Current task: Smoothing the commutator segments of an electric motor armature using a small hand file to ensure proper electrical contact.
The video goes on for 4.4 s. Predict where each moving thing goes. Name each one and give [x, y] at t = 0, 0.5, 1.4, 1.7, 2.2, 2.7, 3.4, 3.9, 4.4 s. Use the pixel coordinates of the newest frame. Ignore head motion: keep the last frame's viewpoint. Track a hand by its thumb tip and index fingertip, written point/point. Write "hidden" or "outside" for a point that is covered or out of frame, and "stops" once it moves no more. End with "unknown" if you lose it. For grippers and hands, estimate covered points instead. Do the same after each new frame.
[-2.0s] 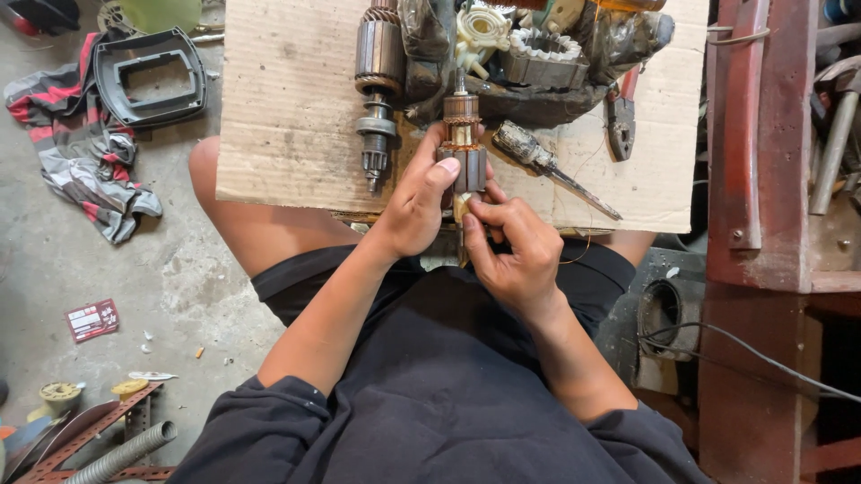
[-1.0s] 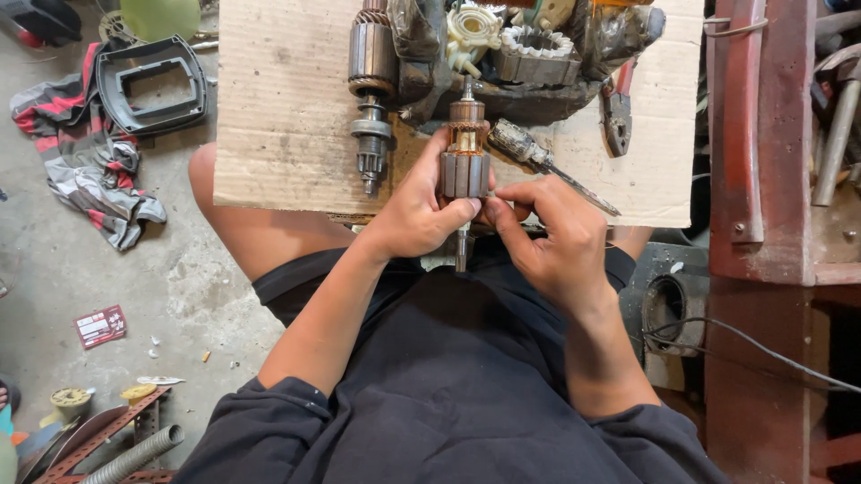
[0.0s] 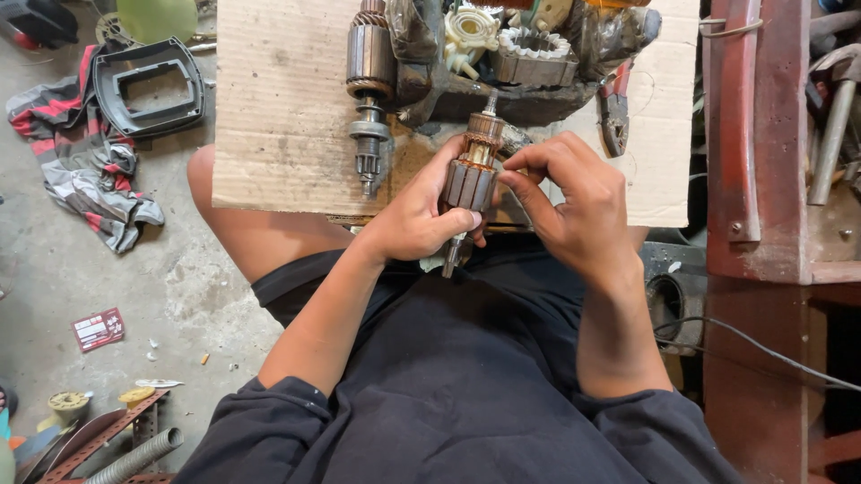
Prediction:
motor armature with copper commutator and slotted core: [471, 184] [476, 192] [480, 195] [478, 192] [471, 182] [459, 171] stops
left hand: [475, 218]/[494, 144] [475, 224]/[498, 151] [473, 226]/[488, 147] [471, 218]/[487, 138] [468, 217]/[484, 136] [447, 149]/[474, 137] [433, 141]/[465, 133] [423, 134]/[460, 134] [457, 153]/[466, 136]
right hand: [505, 166]/[507, 163] [511, 152]/[516, 150] [508, 139]/[516, 140] [495, 147]/[498, 150] [470, 192]/[477, 172] [472, 199]/[459, 187] [462, 205]/[451, 196] [460, 210]/[445, 207] [464, 207]/[449, 210]

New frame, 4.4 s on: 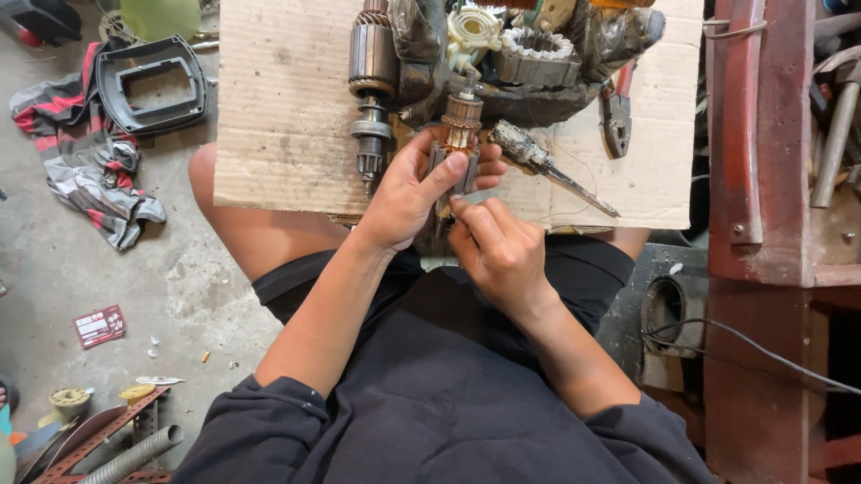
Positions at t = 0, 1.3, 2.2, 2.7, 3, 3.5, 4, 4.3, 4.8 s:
motor armature with copper commutator and slotted core: [455, 168] [463, 166] [472, 171] [475, 176] [476, 179] [478, 179] [475, 176] stops
left hand: [457, 152]/[466, 135] [471, 193]/[476, 115] [471, 205]/[485, 125] [470, 205]/[493, 140] [469, 204]/[495, 139] [470, 212]/[492, 149] [472, 208]/[489, 143] [469, 205]/[490, 137] [467, 168]/[487, 135]
right hand: [464, 207]/[449, 209] [494, 190]/[495, 186] [513, 144]/[516, 144] [515, 132]/[521, 133] [514, 127]/[522, 128] [514, 125]/[522, 126] [491, 134]/[494, 137] [485, 158]/[489, 148] [473, 184]/[475, 169]

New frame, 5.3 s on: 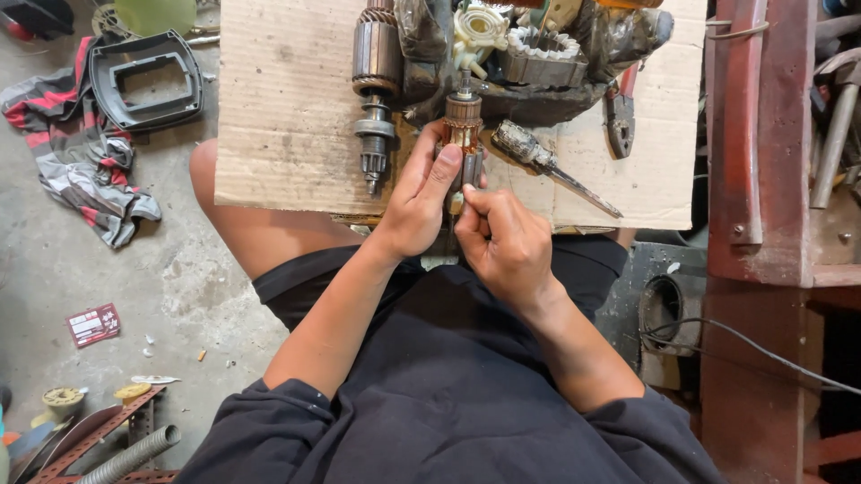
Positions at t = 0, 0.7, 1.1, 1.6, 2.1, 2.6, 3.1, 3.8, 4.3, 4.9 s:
motor armature with copper commutator and slotted core: [463, 164] [461, 166] [461, 167] [461, 173] [460, 172] [458, 173] [465, 184] [471, 192] [469, 188] [462, 183]
left hand: [451, 150]/[476, 131] [443, 141]/[470, 130] [444, 138]/[480, 122] [441, 144]/[478, 128] [457, 168]/[468, 125] [476, 202]/[468, 133] [482, 212]/[484, 146] [482, 220]/[488, 164] [481, 213]/[485, 163] [479, 207]/[480, 150]
right hand: [469, 198]/[464, 192] [468, 203]/[461, 201] [480, 199]/[477, 194] [489, 197]/[488, 189] [498, 190]/[498, 187] [497, 187]/[497, 187] [500, 176]/[501, 176] [514, 134]/[522, 139] [498, 138]/[500, 142] [480, 167]/[478, 159]

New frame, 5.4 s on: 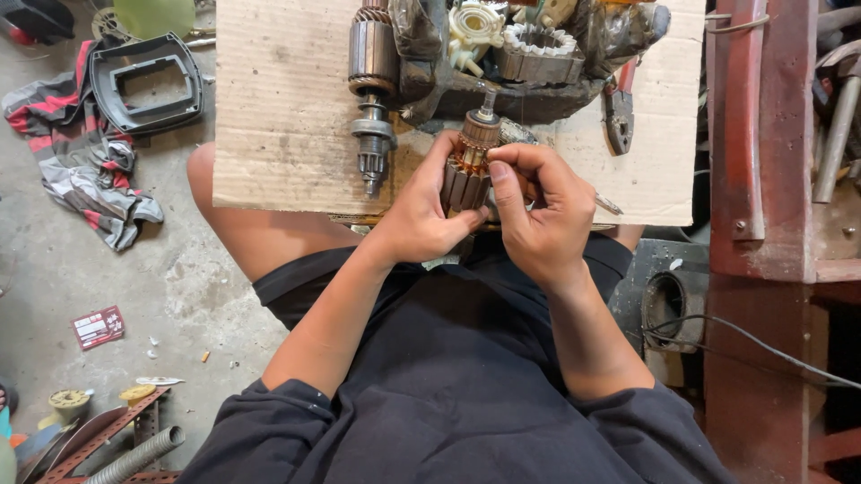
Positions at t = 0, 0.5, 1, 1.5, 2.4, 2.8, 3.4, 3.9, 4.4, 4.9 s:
motor armature with copper commutator and slotted core: [465, 183] [457, 174] [449, 168] [448, 166] [443, 165] [442, 165] [442, 166] [442, 167] [443, 167] [451, 167]
left hand: [481, 206]/[480, 149] [480, 198]/[471, 141] [468, 175]/[454, 123] [429, 133]/[463, 131] [415, 124]/[463, 122] [410, 124]/[463, 120] [414, 124]/[463, 118] [412, 126]/[463, 119] [415, 126]/[464, 123] [411, 129]/[469, 136]
right hand: [497, 160]/[490, 155] [469, 188]/[472, 166] [461, 213]/[461, 195] [463, 219]/[452, 211] [470, 214]/[452, 205] [463, 212]/[464, 201] [455, 212]/[477, 209] [466, 201]/[461, 192] [474, 199]/[468, 197] [479, 184]/[481, 189]

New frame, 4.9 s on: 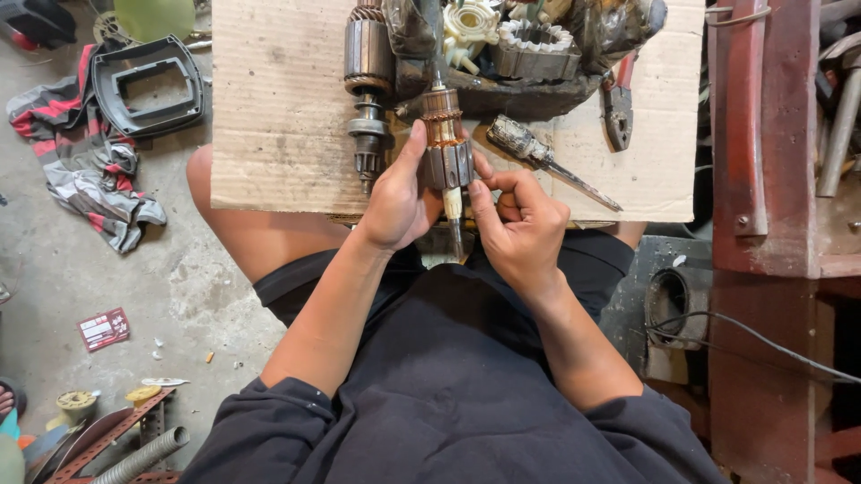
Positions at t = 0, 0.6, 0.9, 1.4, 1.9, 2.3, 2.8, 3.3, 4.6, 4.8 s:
motor armature with copper commutator and slotted core: [449, 164] [462, 166] [462, 168] [458, 175] [458, 180] [461, 182] [456, 178] [464, 186] stops
left hand: [409, 126]/[467, 133] [476, 197]/[477, 126] [478, 195]/[477, 117] [469, 204]/[483, 131] [463, 208]/[483, 138] [462, 213]/[484, 141] [465, 213]/[483, 142] [464, 222]/[483, 152] [467, 220]/[478, 149] [462, 224]/[465, 143]
right hand: [477, 181]/[480, 187] [488, 187]/[493, 193] [490, 188]/[495, 194] [495, 200]/[499, 200] [489, 189]/[496, 189] [494, 179]/[500, 179] [501, 186]/[506, 185] [499, 170]/[506, 166] [491, 150]/[493, 154] [485, 163]/[485, 159]

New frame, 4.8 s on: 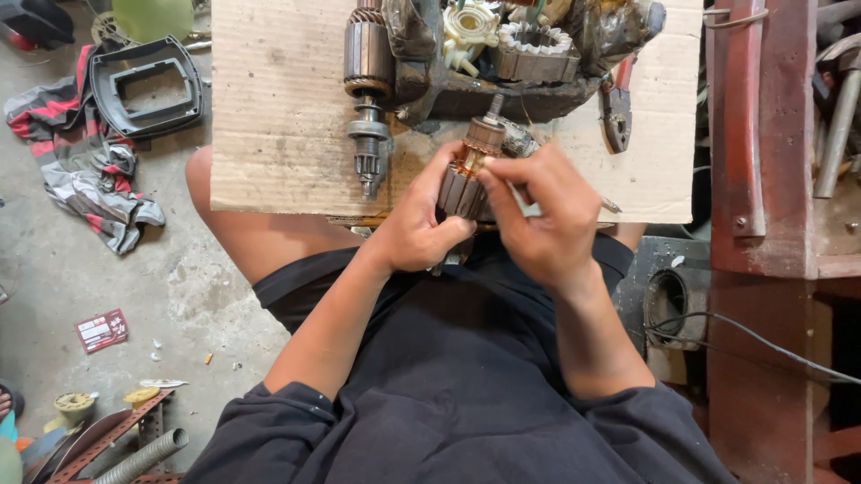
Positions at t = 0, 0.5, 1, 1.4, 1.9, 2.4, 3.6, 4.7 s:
motor armature with copper commutator and slotted core: [465, 191] [449, 181] [433, 166] [433, 168] [433, 169] [429, 168] [451, 169] [452, 180]
left hand: [460, 227]/[463, 146] [448, 209]/[463, 139] [400, 137]/[441, 132] [407, 137]/[444, 133] [401, 137]/[443, 136] [390, 126]/[445, 134] [457, 160]/[474, 139] [469, 213]/[470, 128]
right hand: [483, 166]/[484, 162] [456, 199]/[455, 183] [457, 208]/[448, 200] [452, 219]/[441, 214] [449, 224]/[441, 219] [452, 211]/[442, 214] [487, 183]/[485, 180] [493, 188]/[489, 188]

